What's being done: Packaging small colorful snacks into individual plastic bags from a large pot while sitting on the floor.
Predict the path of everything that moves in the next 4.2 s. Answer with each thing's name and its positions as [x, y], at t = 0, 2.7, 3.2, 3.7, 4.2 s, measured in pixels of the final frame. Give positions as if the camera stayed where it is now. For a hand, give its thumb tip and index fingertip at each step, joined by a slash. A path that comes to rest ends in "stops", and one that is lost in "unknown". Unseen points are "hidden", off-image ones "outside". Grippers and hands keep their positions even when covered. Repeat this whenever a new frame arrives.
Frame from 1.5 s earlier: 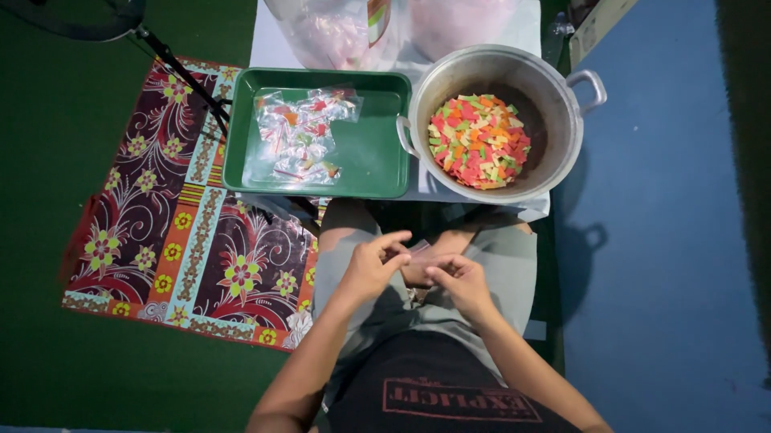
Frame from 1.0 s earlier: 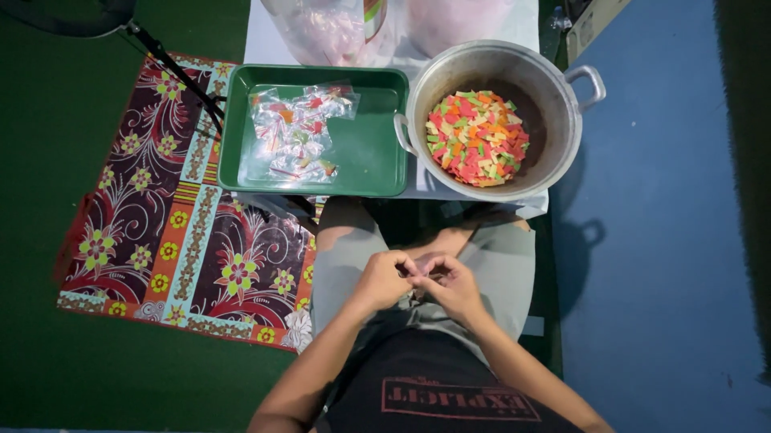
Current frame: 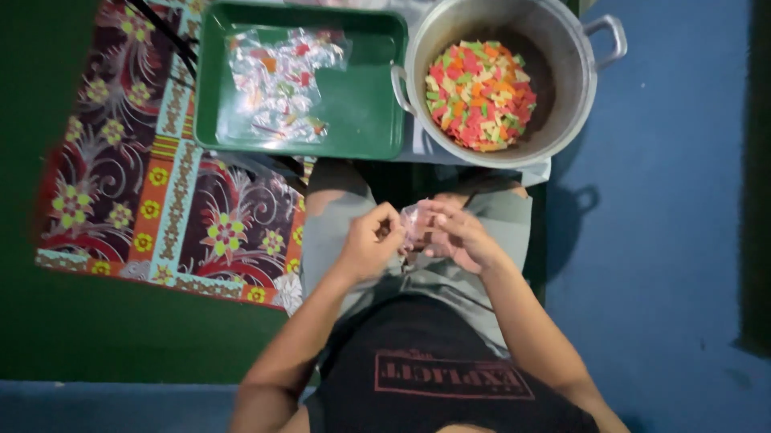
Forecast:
right hand: [437, 217]/[422, 202] [425, 268]/[423, 245] [419, 247]/[425, 231] [429, 233]/[432, 230] [433, 232]/[439, 233]

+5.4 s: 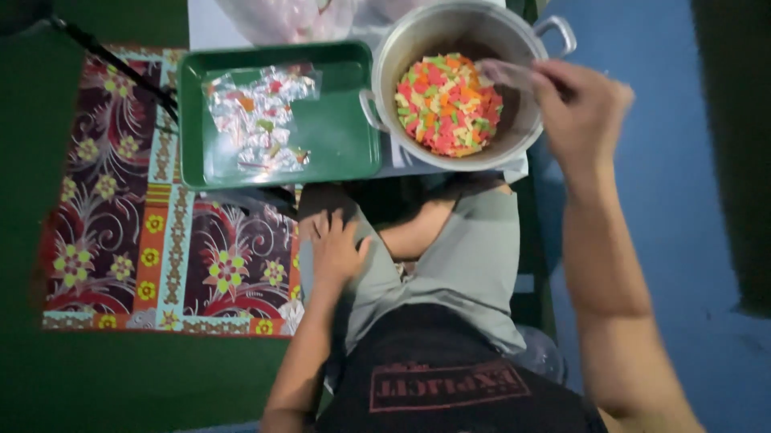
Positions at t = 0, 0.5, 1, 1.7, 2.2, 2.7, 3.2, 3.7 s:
small clear zip bag with snacks: [506, 75] [470, 30] hidden hidden hidden hidden hidden hidden
small clear zip bag with orange snack: [239, 105] [239, 105] [239, 105] [261, 100] [249, 135] [372, 231] [404, 244] [415, 248]
left hand: [367, 240]/[352, 222] [366, 238]/[352, 221] [363, 237]/[354, 217] [243, 95]/[232, 86] [246, 123]/[238, 133] [353, 235]/[339, 215] [404, 242]/[401, 238] [420, 248]/[412, 247]
right hand: [532, 76]/[538, 58] [506, 21]/[507, 16] unknown

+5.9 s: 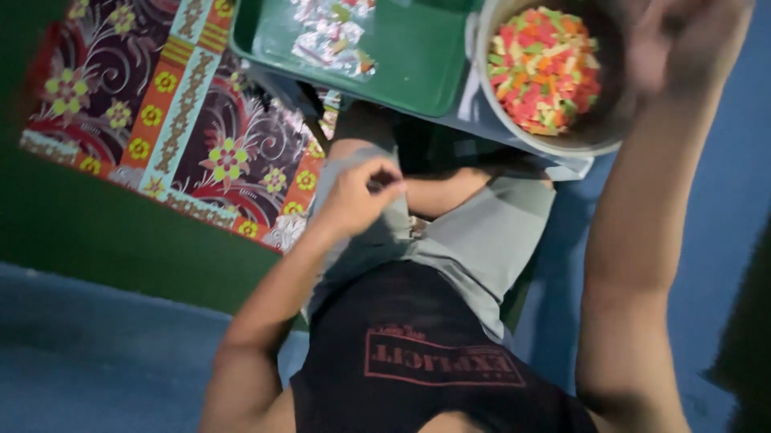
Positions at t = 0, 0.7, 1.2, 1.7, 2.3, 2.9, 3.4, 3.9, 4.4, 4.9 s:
small clear zip bag with red snack: hidden hidden [413, 128] [447, 218] [437, 219] [436, 209] [439, 214] [445, 206] [599, 59] [606, 33]
left hand: [399, 189]/[398, 181] outside [399, 137]/[388, 130] [446, 234]/[449, 212] [434, 232]/[432, 208] [434, 213]/[432, 204] [433, 220]/[430, 216] [431, 209]/[428, 200] [435, 217]/[433, 207] [428, 219]/[423, 210]
right hand: outside [450, 242]/[448, 225] [429, 221]/[443, 182] [451, 225]/[450, 212] [447, 226]/[449, 203] [441, 218]/[460, 215] [447, 212]/[450, 207] [464, 207]/[460, 196] [633, 68]/[636, 60] [636, 22]/[658, 20]

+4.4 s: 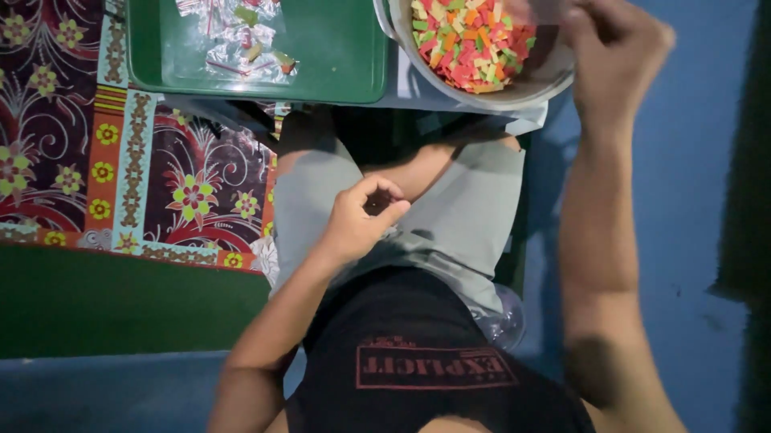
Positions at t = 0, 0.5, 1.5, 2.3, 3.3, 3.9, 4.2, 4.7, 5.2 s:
small clear zip bag with red snack: [537, 10] outside hidden hidden hidden hidden hidden hidden hidden
small clear zip bag with green snack: [246, 17] [246, 17] [246, 17] [246, 17] [393, 243] [393, 208] [401, 230] [404, 234] [396, 230]
left hand: [401, 209]/[397, 199] [397, 211]/[392, 203] [365, 201]/[364, 193] [245, 45]/[242, 46] [386, 225]/[389, 201] [399, 216]/[395, 202] [410, 231]/[408, 213] [409, 231]/[406, 227] [402, 227]/[400, 230]
right hand: [574, 13]/[575, 3] outside unknown

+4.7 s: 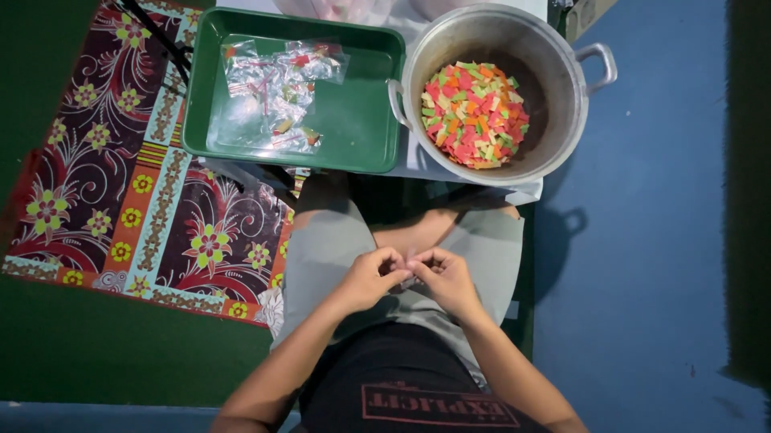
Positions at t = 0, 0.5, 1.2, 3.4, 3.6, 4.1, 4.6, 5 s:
small clear zip bag with snacks: [301, 140] [301, 140] [301, 140] [301, 140] [301, 140] [303, 125] [424, 262] [433, 272]
left hand: [405, 274]/[403, 269] [400, 268]/[398, 271] [393, 270]/[393, 258] [359, 237]/[357, 229] [333, 189]/[331, 182] [287, 122]/[288, 119] [389, 245]/[391, 240] [414, 274]/[411, 266]
right hand: [408, 264]/[410, 261] [407, 266]/[411, 263] [408, 275]/[410, 271] outside [499, 183]/[489, 165] [440, 273]/[434, 263] [401, 282]/[417, 232] [429, 262]/[431, 255]

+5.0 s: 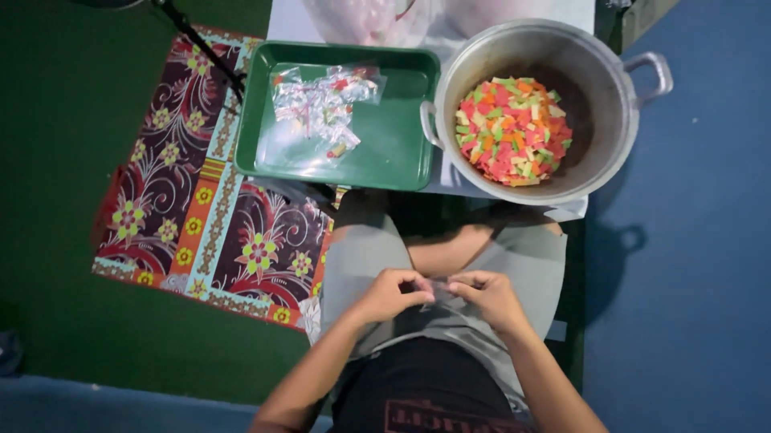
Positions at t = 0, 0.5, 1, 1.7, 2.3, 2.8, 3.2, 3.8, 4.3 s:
small clear zip bag with snacks: [440, 291] [437, 280] [439, 285] [439, 279] [549, 104] [567, 38] hidden hidden hidden
left hand: [430, 298]/[428, 290] [436, 278]/[436, 268] [438, 290]/[437, 285] [434, 289]/[423, 288] [421, 284]/[416, 284] [405, 283]/[400, 284] [406, 284]/[402, 285] [337, 142]/[335, 139] [312, 102]/[311, 106]
right hand: [446, 287]/[449, 280] [436, 281]/[452, 266] [442, 280]/[443, 279] [463, 275]/[457, 267] [598, 111]/[601, 100] [594, 27]/[596, 19] unknown

